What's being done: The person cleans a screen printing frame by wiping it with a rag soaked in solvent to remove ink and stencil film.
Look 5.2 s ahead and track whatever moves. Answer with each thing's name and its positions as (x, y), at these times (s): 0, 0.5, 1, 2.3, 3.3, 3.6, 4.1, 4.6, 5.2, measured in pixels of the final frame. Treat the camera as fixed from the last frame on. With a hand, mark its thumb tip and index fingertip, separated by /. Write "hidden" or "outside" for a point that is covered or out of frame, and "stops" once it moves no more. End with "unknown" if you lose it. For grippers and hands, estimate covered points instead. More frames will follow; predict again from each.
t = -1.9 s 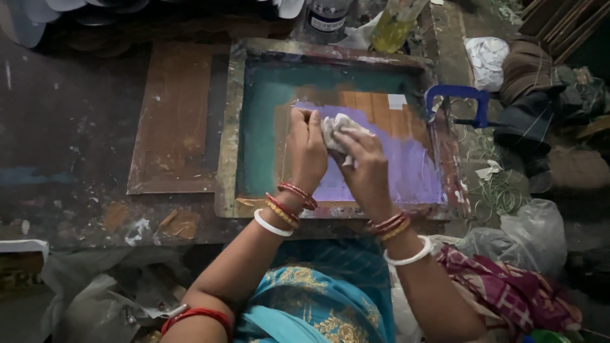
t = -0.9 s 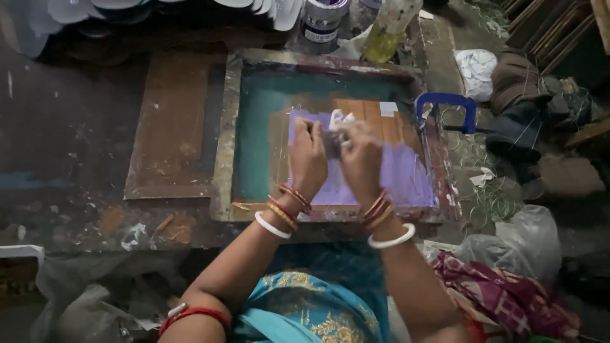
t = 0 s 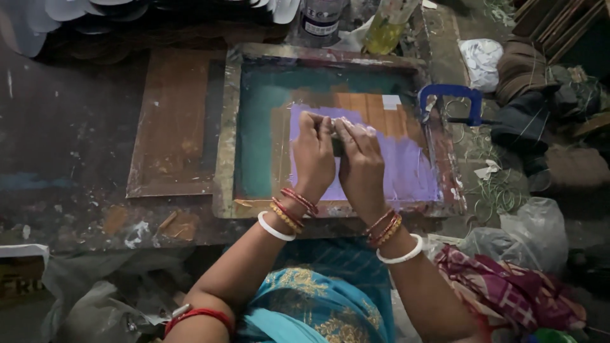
small metal squeegee with red blade: (336, 145) (326, 124) (333, 136) (334, 137) (337, 141) (335, 143) (332, 147) (318, 131) (326, 144)
crumpled ink-stained white rag: (351, 128) (360, 146) (345, 125) (339, 119) (344, 126) (340, 126) (335, 130) (345, 170) (329, 130)
left hand: (326, 119)/(322, 123) (306, 105)/(302, 112) (321, 118)/(314, 125) (317, 116)/(312, 122) (325, 124)/(317, 128) (324, 122)/(318, 127) (325, 127)/(318, 132) (293, 112)/(294, 118) (309, 120)/(307, 128)
right hand: (343, 145)/(339, 121) (362, 155)/(357, 142) (346, 142)/(346, 127) (340, 134)/(337, 124) (340, 136)/(338, 126) (345, 136)/(343, 125) (345, 140)/(342, 128) (341, 173)/(343, 169) (328, 143)/(329, 128)

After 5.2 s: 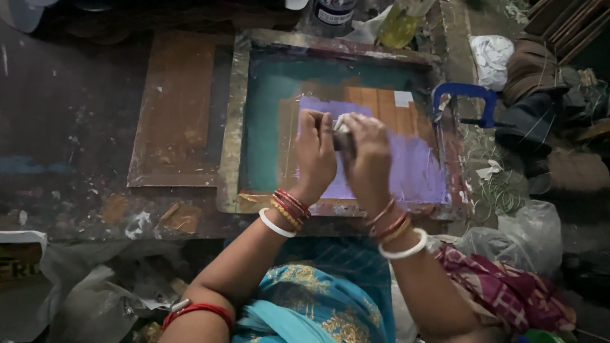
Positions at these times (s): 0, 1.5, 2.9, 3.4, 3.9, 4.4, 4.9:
small metal squeegee with red blade: (339, 139) (338, 134) (338, 133) (344, 135) (345, 131) (333, 105) (336, 129)
crumpled ink-stained white rag: (343, 125) (349, 128) (372, 124) (371, 135) (393, 135) (350, 160) (360, 128)
left hand: (323, 113)/(320, 121) (324, 111)/(322, 117) (317, 110)/(313, 117) (325, 111)/(323, 120) (322, 110)/(317, 118) (305, 90)/(305, 99) (319, 108)/(322, 119)
right hand: (341, 138)/(344, 123) (351, 135)/(351, 117) (388, 122)/(391, 110) (370, 143)/(372, 132) (401, 122)/(406, 118) (362, 153)/(364, 147) (364, 149)/(365, 132)

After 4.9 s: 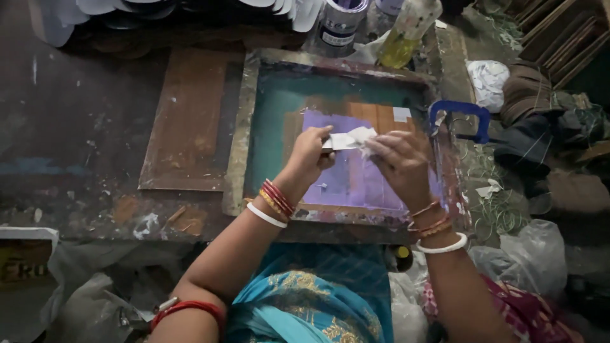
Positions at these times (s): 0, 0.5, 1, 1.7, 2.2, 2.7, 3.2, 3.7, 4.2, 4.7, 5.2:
small metal squeegee with red blade: (341, 142) (367, 140) (416, 164) (444, 172) stops
crumpled ink-stained white rag: (365, 139) (391, 156) (515, 204) (459, 180) (448, 181) (452, 182) (453, 179) (455, 175) (453, 192) (459, 182) (453, 198)
left hand: (326, 122)/(328, 132) (368, 128)/(354, 125) (415, 147)/(410, 143) (444, 161)/(434, 150) stops
right hand: (369, 158)/(370, 143) (396, 136)/(400, 138) (538, 185)/(542, 192) (463, 185)/(468, 177) (451, 180)/(453, 178) (456, 181)/(459, 174) (459, 179)/(459, 172) (455, 173)/(458, 170) (453, 188)/(455, 184) (463, 183)/(466, 170) (456, 197)/(455, 184)

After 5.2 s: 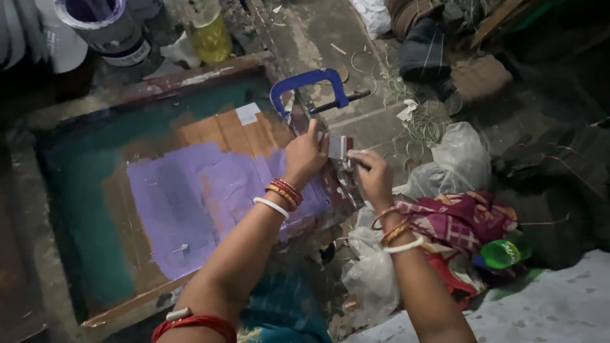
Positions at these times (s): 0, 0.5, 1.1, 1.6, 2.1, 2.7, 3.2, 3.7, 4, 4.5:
small metal squeegee with red blade: (335, 147) (336, 146) (338, 146) (341, 146) (339, 146) (340, 146) (340, 145) (339, 148) (339, 142) (216, 175)
crumpled ink-stained white rag: (354, 167) (372, 173) (356, 156) (358, 168) (353, 166) (370, 168) (351, 165) (351, 150) (351, 168) (338, 54)
left hand: (328, 136)/(317, 126) (329, 136)/(317, 127) (331, 136)/(321, 128) (332, 136)/(320, 126) (331, 136)/(320, 127) (332, 137)/(321, 128) (333, 137)/(324, 128) (334, 139)/(324, 129) (331, 134)/(321, 127) (195, 171)/(192, 163)
right hand: (357, 164)/(350, 152) (379, 167)/(372, 157) (357, 162)/(353, 150) (368, 174)/(359, 162) (358, 167)/(355, 157) (372, 163)/(371, 154) (358, 162)/(351, 152) (357, 149)/(350, 141) (363, 171)/(354, 160) (340, 37)/(345, 27)

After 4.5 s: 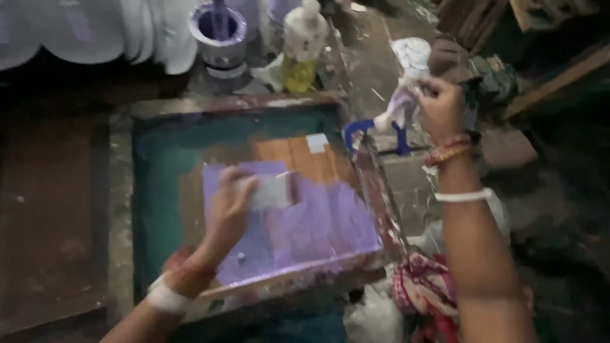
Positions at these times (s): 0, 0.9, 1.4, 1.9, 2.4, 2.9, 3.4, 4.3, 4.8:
small metal squeegee with red blade: (268, 191) (166, 233) (162, 229) (196, 194) (161, 213) (147, 226) (205, 203) (368, 175) (372, 175)
crumpled ink-stained white rag: (400, 103) (311, 58) (315, 56) (319, 53) (324, 49) stops
long white cloth strip: (268, 73) (268, 73) (253, 62) (254, 137) (237, 141) (237, 141) (385, 91) (394, 186) (388, 215)
plastic bottle of yellow solvent: (303, 48) (303, 48) (303, 48) (349, 86) (314, 34) (278, 29) stops
left hand: (251, 184)/(247, 176) (134, 231)/(135, 226) (133, 226)/(134, 223) (168, 184)/(170, 181) (129, 206)/(130, 204) (116, 221)/(120, 219) (183, 191)/(181, 187) (366, 162)/(354, 155) (366, 162)/(355, 154)
right hand: (408, 89)/(414, 82) (289, 77)/(290, 71) (285, 67)/(282, 55) (332, 66)/(321, 41) (327, 42)/(311, 29) (289, 72)/(281, 71) (435, 104)/(440, 88) (393, 171)/(395, 160) (389, 215)/(386, 202)

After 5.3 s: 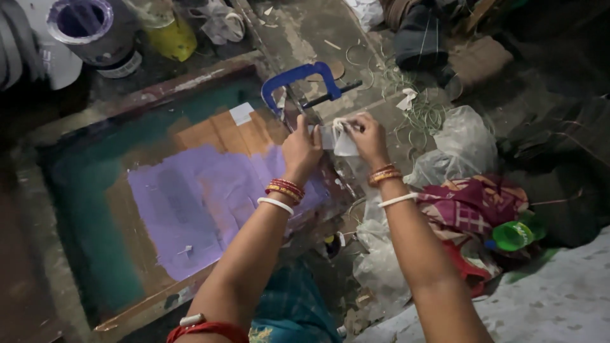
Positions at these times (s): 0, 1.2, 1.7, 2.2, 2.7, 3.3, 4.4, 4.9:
small metal squeegee with red blade: (326, 138) (316, 140) (317, 144) (335, 135) (348, 142) (347, 145) (342, 227) (275, 215)
long white cloth strip: (345, 140) (335, 141) (332, 134) (349, 134) (364, 130) (376, 141) (399, 258) (319, 324)
left hand: (319, 128)/(306, 123) (312, 131)/(300, 129) (315, 133)/(303, 130) (335, 145)/(330, 144) (337, 153)/(336, 150) (346, 136)/(350, 144) (321, 213)/(316, 207) (237, 210)/(244, 209)
right hand: (346, 130)/(348, 123) (336, 140)/(340, 134) (332, 126)/(337, 127) (348, 123)/(349, 127) (362, 128)/(367, 130) (380, 131)/(383, 125) (405, 195)/(418, 182) (331, 279)/(321, 264)

